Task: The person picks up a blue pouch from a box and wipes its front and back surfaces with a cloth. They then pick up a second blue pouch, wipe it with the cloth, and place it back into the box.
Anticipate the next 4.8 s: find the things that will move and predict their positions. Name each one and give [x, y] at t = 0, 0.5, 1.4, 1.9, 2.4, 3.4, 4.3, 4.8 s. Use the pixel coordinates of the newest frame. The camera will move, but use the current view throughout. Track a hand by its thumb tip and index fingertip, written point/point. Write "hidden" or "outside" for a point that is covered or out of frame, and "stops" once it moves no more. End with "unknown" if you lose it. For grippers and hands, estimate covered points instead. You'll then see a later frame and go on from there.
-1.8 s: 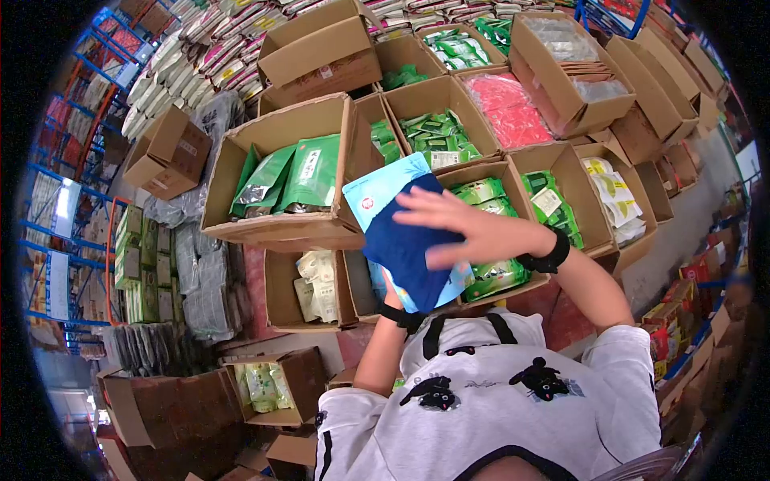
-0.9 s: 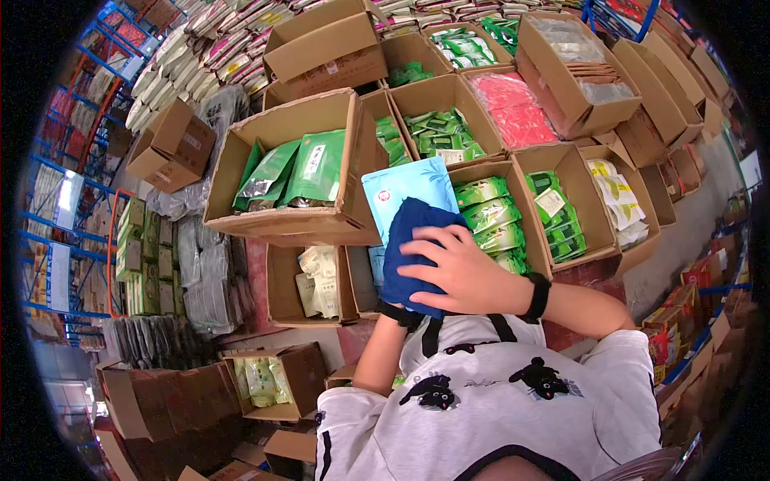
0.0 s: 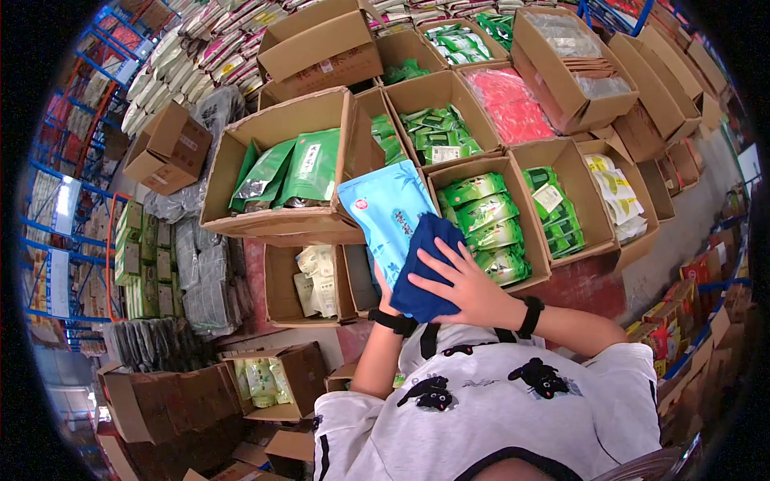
dark blue cloth: [427, 267] [496, 250] [466, 272] [450, 281] [459, 290] [456, 284] [425, 216] [428, 225]
light blue pouch: [398, 228] [414, 259] [406, 284] [403, 272] [403, 272] [403, 272] hidden hidden
light blue pouch: hidden hidden hidden hidden [393, 240] [398, 233] [411, 222] [421, 209]
left hand: [385, 247]/[421, 230] [383, 255]/[407, 244] [404, 283]/[405, 285] [394, 280]/[394, 283] [380, 246]/[376, 244] [398, 245]/[397, 236] [391, 213]/[408, 217] [407, 238]/[405, 209]
right hand: [439, 321]/[416, 277] [514, 241]/[499, 235] [468, 274]/[474, 265] [451, 285]/[458, 278] [461, 299]/[464, 292] [457, 290]/[463, 284] [442, 212]/[452, 177] [427, 272]/[415, 238]

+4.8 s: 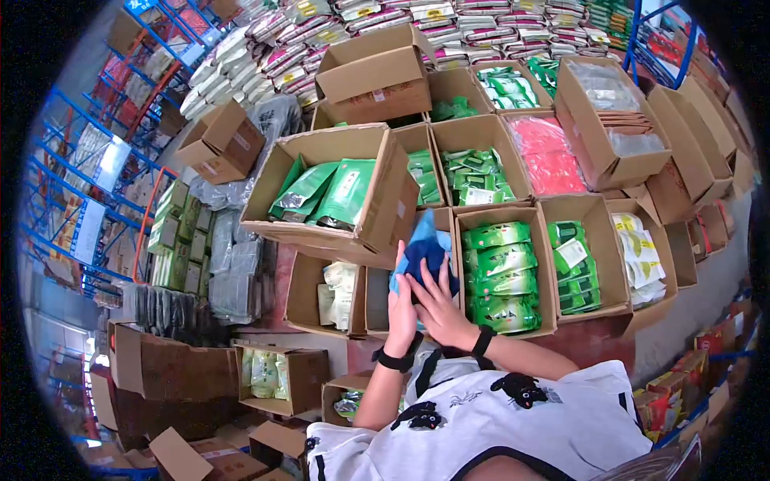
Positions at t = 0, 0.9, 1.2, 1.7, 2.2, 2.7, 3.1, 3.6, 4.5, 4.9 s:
dark blue cloth: [426, 265] [428, 217] [384, 248] [452, 263] [443, 251] [420, 259] [409, 278] [443, 305] [484, 268] [449, 283]
light blue pouch: [419, 250] [414, 239] [426, 242] [409, 258] [409, 262] [396, 269] [390, 266] [386, 285] [421, 263] [424, 284]
left hand: [400, 272]/[407, 248] [395, 265]/[398, 232] [379, 272]/[387, 242] [344, 255]/[360, 219] [351, 254]/[345, 230] [390, 257]/[385, 254] [389, 258]/[386, 255] [352, 254]/[352, 252] [348, 281]/[348, 278] [406, 286]/[412, 263]
right hand: [418, 305]/[412, 274] [428, 227]/[427, 194] [395, 288]/[384, 252] [443, 225]/[425, 223] [429, 231]/[429, 224] [430, 261]/[424, 226] [413, 268]/[405, 247] [446, 297]/[442, 287] [474, 261]/[474, 249] [459, 287]/[440, 264]

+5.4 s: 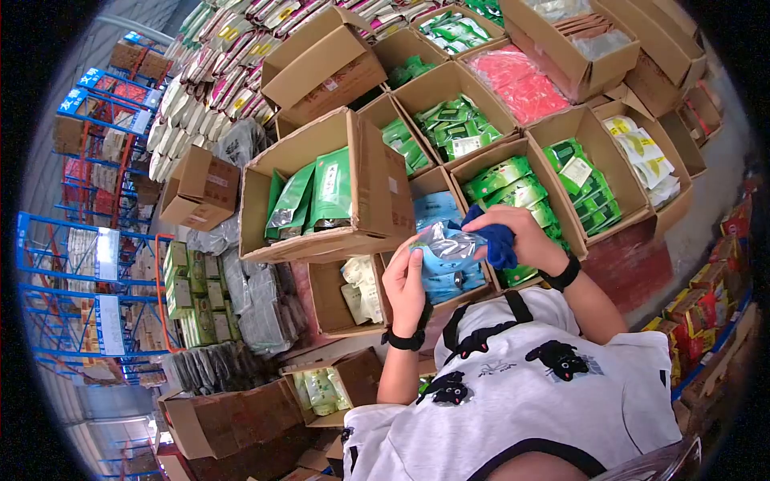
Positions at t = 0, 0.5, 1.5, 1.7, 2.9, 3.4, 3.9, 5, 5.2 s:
dark blue cloth: [494, 239] [500, 221] [357, 262] [370, 281] [321, 329] [324, 339] [326, 349] [334, 373] [321, 364]
light blue pouch: [448, 255] [449, 258] [372, 253] [342, 264] [306, 315] [326, 322] [340, 350] [334, 364] [333, 350]
left hand: [421, 251]/[427, 242] [412, 247]/[418, 240] [367, 278]/[386, 255] [323, 295]/[340, 265] [306, 340]/[317, 301] [304, 373]/[305, 336] [313, 357]/[330, 322] [326, 374]/[326, 340] [321, 370]/[322, 333]
right hand: [479, 254]/[473, 230] [477, 219]/[481, 212] [367, 293]/[346, 266] [387, 312]/[363, 295] [333, 351]/[309, 329] [357, 254]/[342, 272] [341, 366]/[329, 355] [390, 407]/[364, 402] [361, 395]/[338, 384]

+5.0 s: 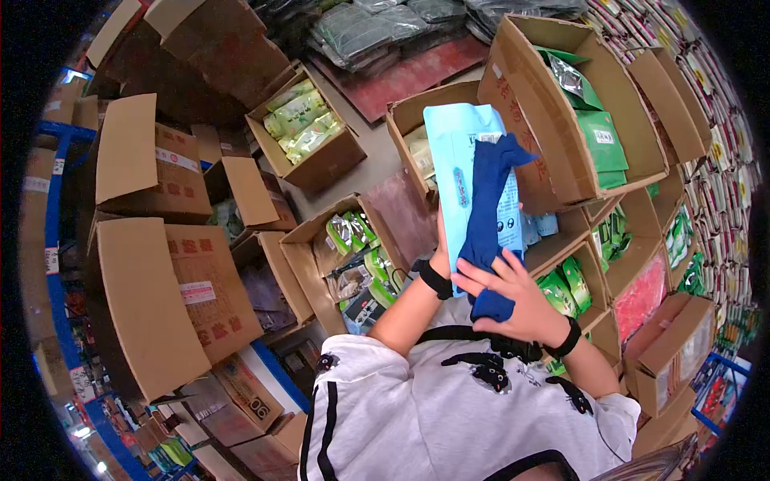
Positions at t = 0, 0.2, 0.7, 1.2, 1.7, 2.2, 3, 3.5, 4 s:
dark blue cloth: [490, 222] [507, 206] [506, 197] [486, 251] [560, 242] [591, 243] [580, 240] [593, 312] [560, 338]
light blue pouch: [473, 198] [498, 197] [484, 233] [424, 215] [499, 234] [531, 236] [551, 233] [545, 224] [528, 224]
left hand: [452, 187]/[506, 184] [456, 179]/[513, 176] [478, 237]/[486, 205] [393, 216]/[423, 189] [454, 221]/[497, 209] [523, 249]/[523, 230] [541, 241]/[537, 237] [520, 225]/[539, 212] [518, 240]/[538, 250]
right hand: [474, 325]/[458, 280] [481, 283]/[472, 231] [495, 213]/[506, 163] [479, 281]/[474, 247] [552, 229]/[541, 224] [586, 228]/[580, 213] [586, 237]/[586, 230] [607, 315]/[600, 311] [576, 353]/[568, 351]

